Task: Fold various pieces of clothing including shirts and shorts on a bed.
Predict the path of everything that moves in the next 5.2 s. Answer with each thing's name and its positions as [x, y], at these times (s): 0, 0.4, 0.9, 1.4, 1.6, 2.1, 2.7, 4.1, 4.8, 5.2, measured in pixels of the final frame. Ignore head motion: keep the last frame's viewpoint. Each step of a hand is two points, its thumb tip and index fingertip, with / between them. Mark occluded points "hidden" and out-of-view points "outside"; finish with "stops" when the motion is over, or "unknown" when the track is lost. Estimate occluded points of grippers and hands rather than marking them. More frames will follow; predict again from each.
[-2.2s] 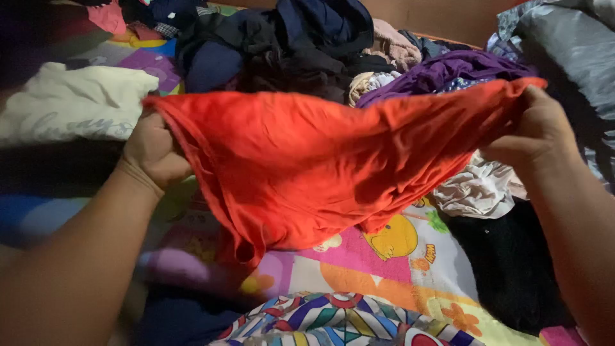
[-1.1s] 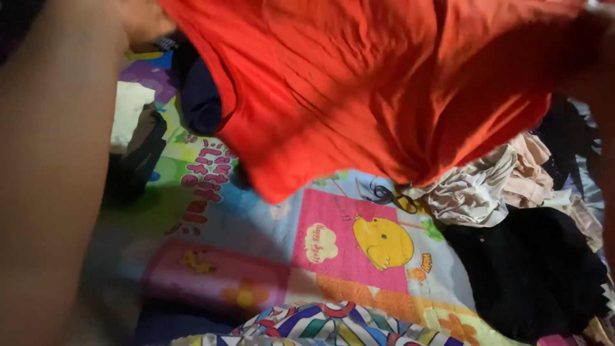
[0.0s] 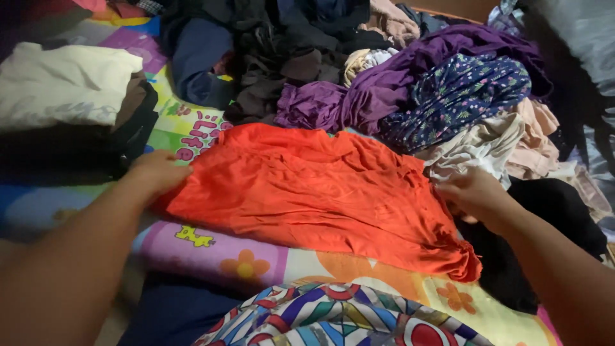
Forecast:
orange shirt: [317, 197] [315, 199] [321, 194] [349, 167] [345, 123] [345, 192] [342, 188] [325, 201] [328, 188] [334, 138]
left hand: [189, 172]/[177, 167] [238, 151]/[235, 128] [207, 154]/[208, 137] [141, 92]/[185, 89] [138, 4]/[191, 24] [229, 150]/[237, 174] [295, 217]/[290, 187] [223, 184]/[198, 165] [200, 138]/[204, 138] [156, 81]/[164, 74]
right hand: [442, 193]/[442, 198] [399, 183]/[404, 161] [444, 161]/[439, 158] [523, 143]/[502, 144] [554, 136]/[512, 150] [467, 191]/[449, 193] [396, 229]/[419, 243] [420, 249]/[439, 264] [464, 166]/[449, 176] [505, 116]/[501, 112]

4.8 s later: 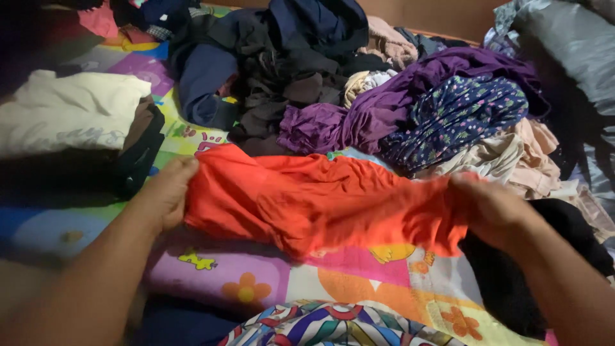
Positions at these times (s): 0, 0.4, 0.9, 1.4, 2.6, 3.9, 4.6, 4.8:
orange shirt: [322, 204] [326, 156] [337, 139] [321, 177] [312, 208] [320, 219] [328, 215] [318, 221]
left hand: [201, 160]/[204, 159] [160, 109]/[168, 102] [174, 23]/[175, 26] [173, 148]/[181, 153] [288, 217]/[291, 189] [251, 152]/[252, 147] [274, 146]/[275, 144] [255, 185]/[251, 183]
right hand: [451, 180]/[438, 189] [487, 131]/[484, 128] [507, 71]/[495, 69] [472, 199]/[461, 197] [361, 240]/[357, 210] [407, 182]/[403, 173] [416, 174]/[412, 170] [414, 212]/[418, 207]

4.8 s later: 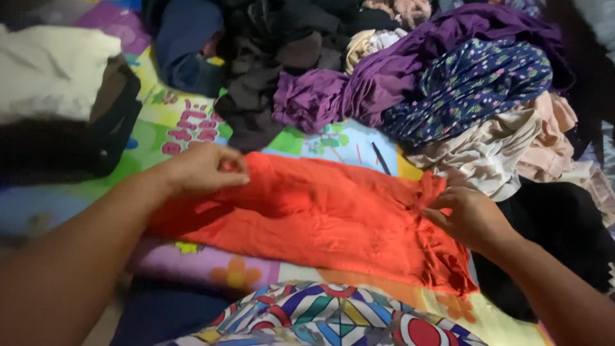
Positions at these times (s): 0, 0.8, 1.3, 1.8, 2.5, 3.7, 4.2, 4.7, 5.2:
orange shirt: [317, 213] [327, 216] [327, 197] [321, 196] [319, 188] [318, 204] [310, 204] [310, 204] [303, 201]
dark brown-black garment: [264, 82] [264, 82] [264, 82] [264, 82] [264, 82] [279, 74] [269, 79] stops
left hand: [243, 173]/[240, 170] [231, 156]/[224, 158] [230, 141]/[231, 128] [260, 200]/[255, 194] [251, 88]/[254, 87] [254, 121]/[251, 121] [237, 178]/[207, 160] [226, 169]/[203, 155] [207, 165]/[194, 141]
right hand: [427, 207]/[432, 202] [426, 206]/[426, 201] [419, 186]/[426, 175] [427, 240]/[429, 230] [392, 225]/[395, 193] [395, 224]/[401, 195] [396, 225]/[402, 196] [399, 233]/[407, 202] [400, 234]/[407, 200]

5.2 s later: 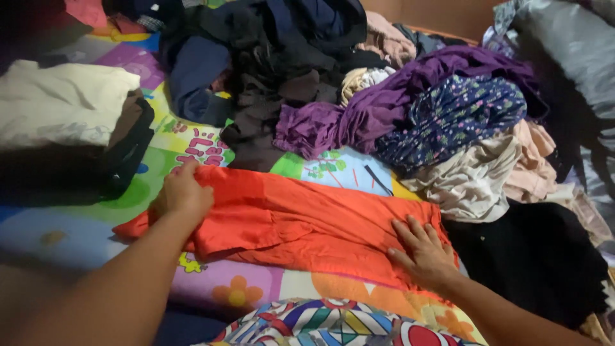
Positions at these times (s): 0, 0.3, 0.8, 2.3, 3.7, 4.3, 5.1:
orange shirt: [298, 223] [302, 224] [300, 224] [298, 225] [293, 224] [326, 227] [284, 210]
left hand: [209, 189]/[197, 167] [211, 196]/[196, 172] [206, 165]/[196, 167] [207, 197]/[171, 182] [192, 181]/[194, 173] [261, 194]/[248, 180] [211, 155]/[206, 154]
right hand: [390, 254]/[395, 222] [390, 254]/[396, 223] [392, 253]/[395, 224] [384, 244]/[387, 217] [381, 236]/[379, 210] [376, 235]/[375, 210] [394, 228]/[393, 212]

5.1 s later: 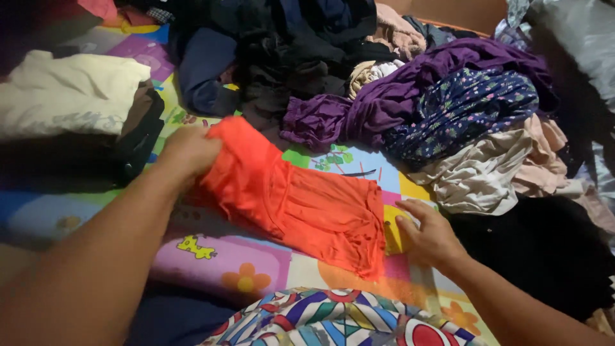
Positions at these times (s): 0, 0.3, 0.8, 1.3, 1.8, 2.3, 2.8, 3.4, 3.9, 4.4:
orange shirt: [288, 200] [336, 210] [339, 220] [309, 193] [57, 39] [65, 83] [46, 96] [45, 92] [74, 113] [74, 113]
purple garment: [399, 88] [399, 88] [399, 88] [399, 88] [399, 88] [399, 88] [399, 88] [399, 88] [399, 88] [380, 118]
left hand: [215, 144]/[210, 143] [350, 164]/[350, 162] [312, 198]/[289, 192] [297, 163]/[310, 163] outside [57, 71]/[100, 68] [34, 100]/[65, 86] [97, 93]/[69, 62] [219, 111]/[206, 79] [346, 154]/[348, 135]
right hand: [400, 219]/[399, 203] [410, 202]/[404, 194] [384, 225]/[382, 213] [382, 218]/[377, 213] [372, 226]/[368, 221] [362, 228]/[360, 226] [363, 227]/[361, 227] [362, 230]/[362, 228] [370, 224]/[371, 201] [376, 219]/[378, 198]

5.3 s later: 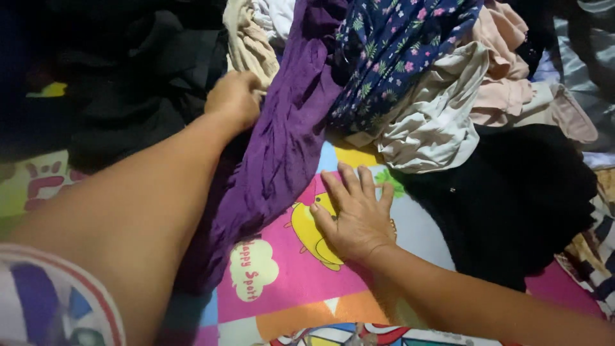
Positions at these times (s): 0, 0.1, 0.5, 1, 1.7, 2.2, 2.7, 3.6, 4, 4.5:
purple garment: [288, 125] [288, 125] [288, 125] [288, 125] [260, 78] [236, 48] hidden hidden hidden hidden
beige crinkled garment: [250, 43] [247, 44] [140, 102] [190, 283] [258, 208] [244, 98] [252, 104] [179, 196] [225, 259] [191, 300]
dark brown-black garment: [135, 101] [135, 101] [135, 101] [135, 101] [135, 101] [124, 67] outside stops
left hand: [262, 94]/[259, 76] [251, 82]/[249, 75] [151, 172]/[165, 171] outside [217, 262]/[196, 224] [211, 126]/[187, 106] [206, 189]/[182, 151] outside [141, 223]/[161, 204] [118, 191]/[140, 177]
right hand: [314, 211]/[326, 173] [314, 210]/[327, 173] [318, 213]/[327, 177] [253, 168]/[222, 141] [291, 256]/[272, 210] [269, 108]/[277, 105] [291, 145]/[290, 111] [430, 50]/[379, 52] [398, 103]/[333, 121] [322, 124]/[227, 158]

